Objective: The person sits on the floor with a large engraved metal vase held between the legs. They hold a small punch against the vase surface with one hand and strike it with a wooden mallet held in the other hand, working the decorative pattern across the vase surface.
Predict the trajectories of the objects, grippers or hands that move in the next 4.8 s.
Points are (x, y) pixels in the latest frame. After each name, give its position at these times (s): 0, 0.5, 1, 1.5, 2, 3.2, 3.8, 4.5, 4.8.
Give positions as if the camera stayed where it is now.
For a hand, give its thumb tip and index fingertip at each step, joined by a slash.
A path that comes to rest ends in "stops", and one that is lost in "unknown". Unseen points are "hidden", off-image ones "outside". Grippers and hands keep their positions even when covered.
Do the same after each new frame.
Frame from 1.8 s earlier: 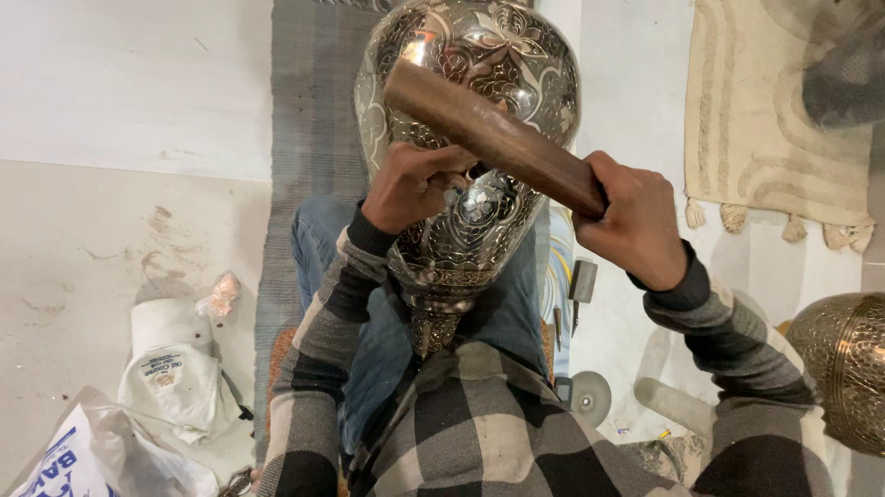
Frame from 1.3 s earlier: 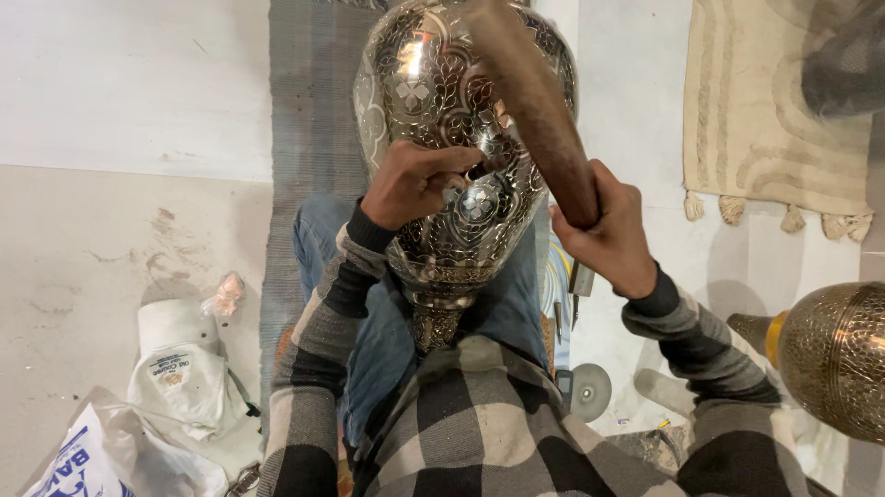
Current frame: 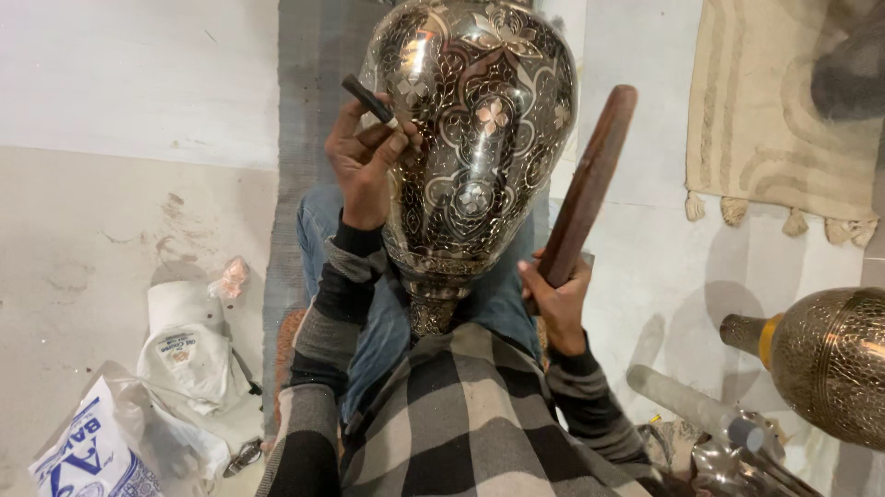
wooden mallet stick: (586, 186) (564, 213) (509, 118) (439, 78) (419, 60) (596, 119) (561, 66) (552, 105) (545, 78)
small metal punch: (371, 102) (465, 119) (458, 136) (457, 139) (459, 140) (509, 106) (497, 115) hidden hidden
large engraved silver vase: (466, 149) (477, 150) (478, 150) (473, 152) (469, 149) (498, 143) (499, 140) (493, 140) (490, 138)
left hand: (403, 130)/(392, 100) (466, 143)/(467, 109) (448, 149)/(454, 122) (455, 150)/(452, 125) (448, 154)/(451, 121) (519, 118)/(525, 91) (500, 132)/(501, 103) (494, 136)/(491, 97) (492, 137)/(490, 99)
right hand: (521, 266)/(533, 257) (520, 283)/(530, 273) (558, 202)/(572, 163) (559, 149)/(556, 75) (554, 149)/(555, 89) (578, 213)/(596, 194) (636, 149)/(656, 95) (629, 144)/(645, 108) (630, 134)/(645, 96)

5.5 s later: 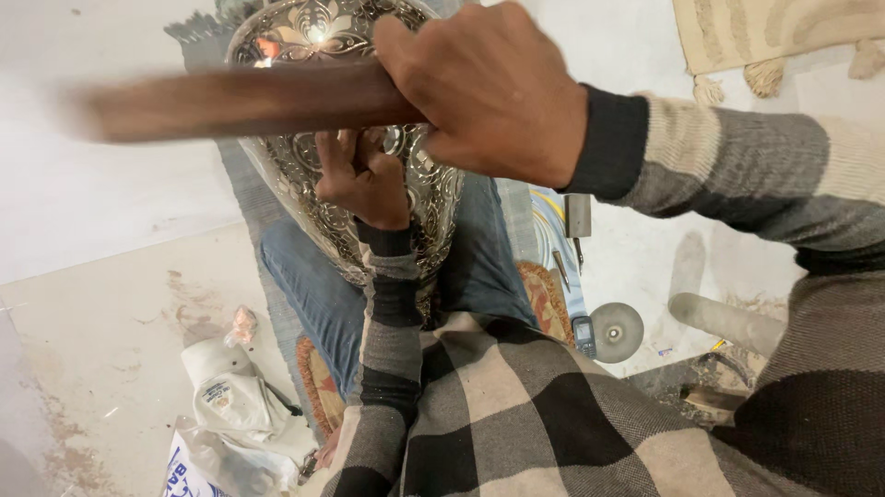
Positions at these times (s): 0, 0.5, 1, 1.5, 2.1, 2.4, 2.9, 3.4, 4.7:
wooden mallet stick: (270, 101) (264, 63) (334, 64) (312, 98) (342, 64) (388, 27) (343, 58) (347, 24) (358, 54)
small metal punch: hidden (291, 121) (357, 112) (364, 111) (373, 111) (365, 95) (375, 106) (374, 98) (386, 103)
left hand: (357, 138)/(328, 101) (336, 118)/(293, 98) (367, 122)/(340, 95) (360, 137)/(335, 99) (357, 126)/(348, 87) (356, 118)/(356, 82) (354, 127)/(358, 84) (353, 121)/(363, 78) (357, 117)/(377, 78)
right hand: (438, 106)/(426, 65) (449, 121)/(438, 66) (467, 130)/(458, 70) (479, 124)/(460, 77) (478, 132)/(463, 80) (455, 113)/(455, 48) (482, 104)/(466, 37) (473, 98)/(455, 30) (489, 101)/(489, 58)

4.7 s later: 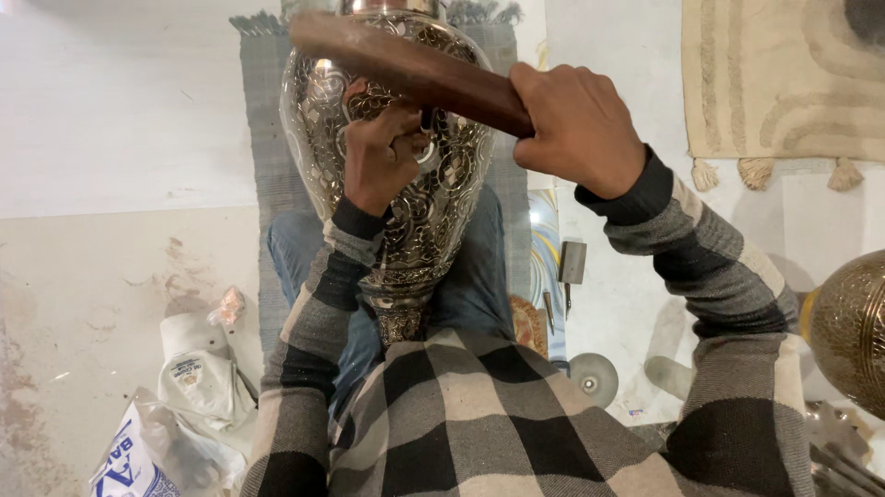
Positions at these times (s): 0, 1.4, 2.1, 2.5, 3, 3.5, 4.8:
wooden mallet stick: (415, 72) (469, 61) (481, 68) (496, 68) (485, 72) (471, 94) (532, 141)
small metal punch: (426, 119) (440, 107) (444, 111) (448, 112) (446, 118) (442, 125) (363, 138)
left hand: (398, 126)/(424, 96) (401, 125)/(435, 94) (413, 126)/(442, 98) (414, 129)/(447, 101) (405, 129)/(445, 106) (416, 131)/(449, 107) (388, 146)/(374, 129)
right hand: (517, 133)/(524, 97) (531, 157)/(539, 130) (530, 168)/(539, 142) (534, 173)/(542, 149) (519, 175)/(523, 145) (523, 178)/(527, 156) (485, 242)/(499, 219)

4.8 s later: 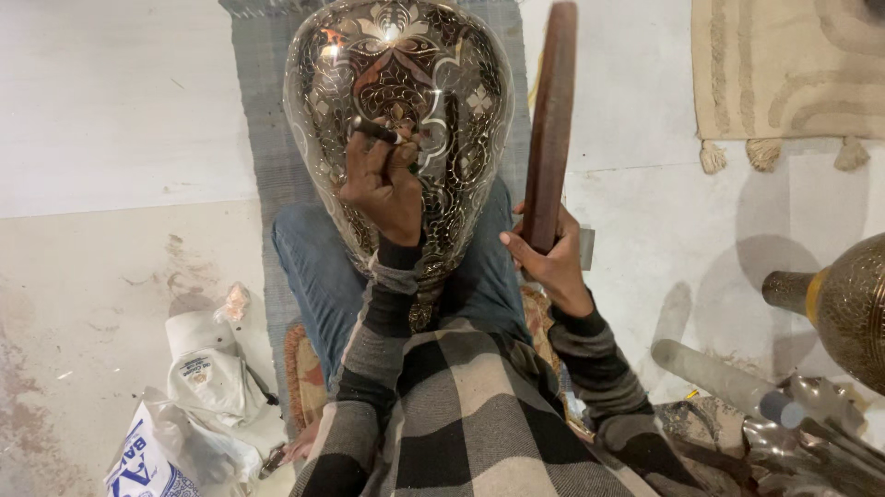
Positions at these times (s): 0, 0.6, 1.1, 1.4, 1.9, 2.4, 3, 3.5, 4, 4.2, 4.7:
wooden mallet stick: (550, 131) (367, 103) (380, 119) (346, 116) (319, 89) (355, 99) (344, 49) (381, 81) (383, 46) (388, 46) (458, 37)
small metal punch: (376, 131) (385, 141) (389, 140) (391, 139) (395, 138) (401, 139) (403, 126) (409, 128) (414, 123) (416, 119) (421, 123)
left hand: (402, 139)/(388, 122) (392, 149)/(369, 122) (390, 156)/(373, 122) (389, 154)/(373, 118) (388, 147)/(378, 115) (394, 138)/(378, 107) (396, 146)/(394, 104) (395, 130)/(407, 107) (400, 130)/(410, 103) (398, 133)/(413, 107) (397, 134)/(420, 107)
right hand: (503, 237)/(516, 213) (512, 148)/(487, 85) (503, 144)/(487, 103) (489, 148)/(470, 91) (493, 149)/(468, 78) (497, 144)/(479, 77) (493, 137)/(486, 63) (509, 143)/(511, 94) (504, 138)/(502, 86) (512, 132)/(515, 86) (510, 139)/(514, 90)

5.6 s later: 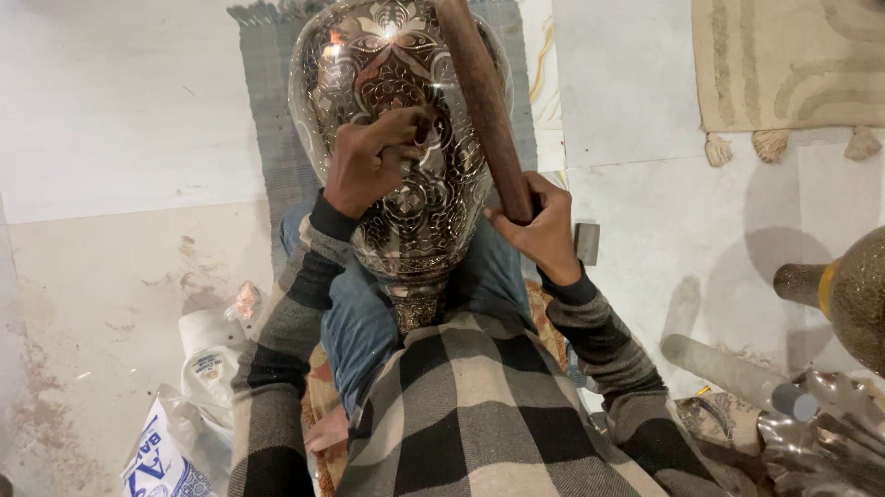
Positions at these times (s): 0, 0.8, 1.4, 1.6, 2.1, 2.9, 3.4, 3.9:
wooden mallet stick: (484, 108) (440, 87) (452, 85) (457, 89) (457, 92) (467, 94) (445, 87) (499, 68)
left hand: (391, 135)/(421, 105) (395, 138)/(428, 112) (397, 136)/(432, 118) (400, 134)/(434, 120) (405, 137)/(433, 113) (387, 134)/(418, 117) (397, 140)/(426, 119) (392, 141)/(429, 121)
right hand: (489, 211)/(504, 189) (523, 172)/(524, 137) (524, 178)/(532, 153) (522, 182)/(534, 160) (523, 183)/(532, 165) (494, 193)/(510, 170) (506, 174)/(519, 160) (499, 166)/(512, 143)

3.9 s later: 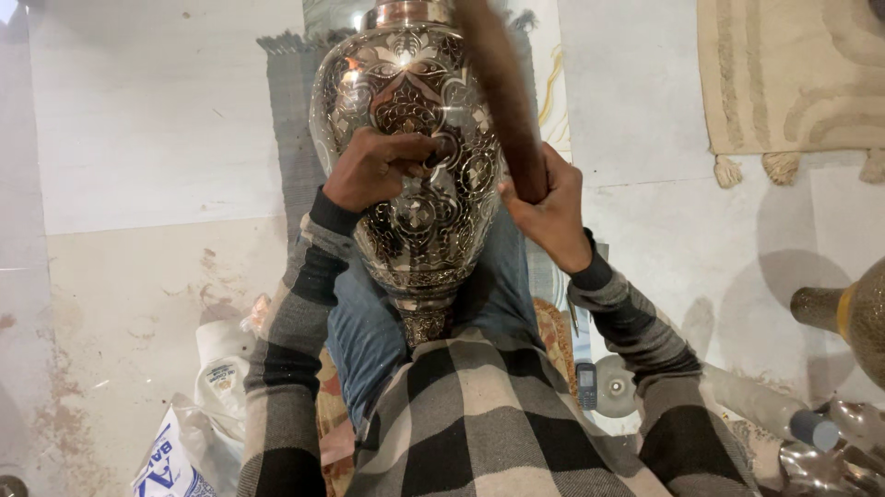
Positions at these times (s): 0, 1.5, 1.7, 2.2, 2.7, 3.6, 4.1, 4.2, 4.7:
wooden mallet stick: (503, 94) (460, 112) (467, 122) (480, 87) (434, 103) (447, 103) (480, 106) (471, 108) (427, 55)
small metal punch: (436, 156) (437, 153) (426, 151) (423, 147) (424, 150) (426, 149) (405, 140) (401, 141) (387, 147)
left hand: (404, 161)/(439, 143) (403, 155)/(436, 141) (397, 153)/(422, 141) (388, 159)/(417, 134) (394, 155)/(422, 132) (394, 155)/(422, 133) (390, 150)/(401, 125) (390, 151)/(396, 126) (377, 151)/(376, 126)
right hand: (504, 184)/(516, 162) (515, 196)/(524, 171) (507, 208)/(518, 188) (510, 180)/(522, 158) (512, 179)/(520, 154) (521, 189)/(528, 161) (495, 205)/(509, 186) (497, 201)/(511, 179) (475, 143)/(485, 99)

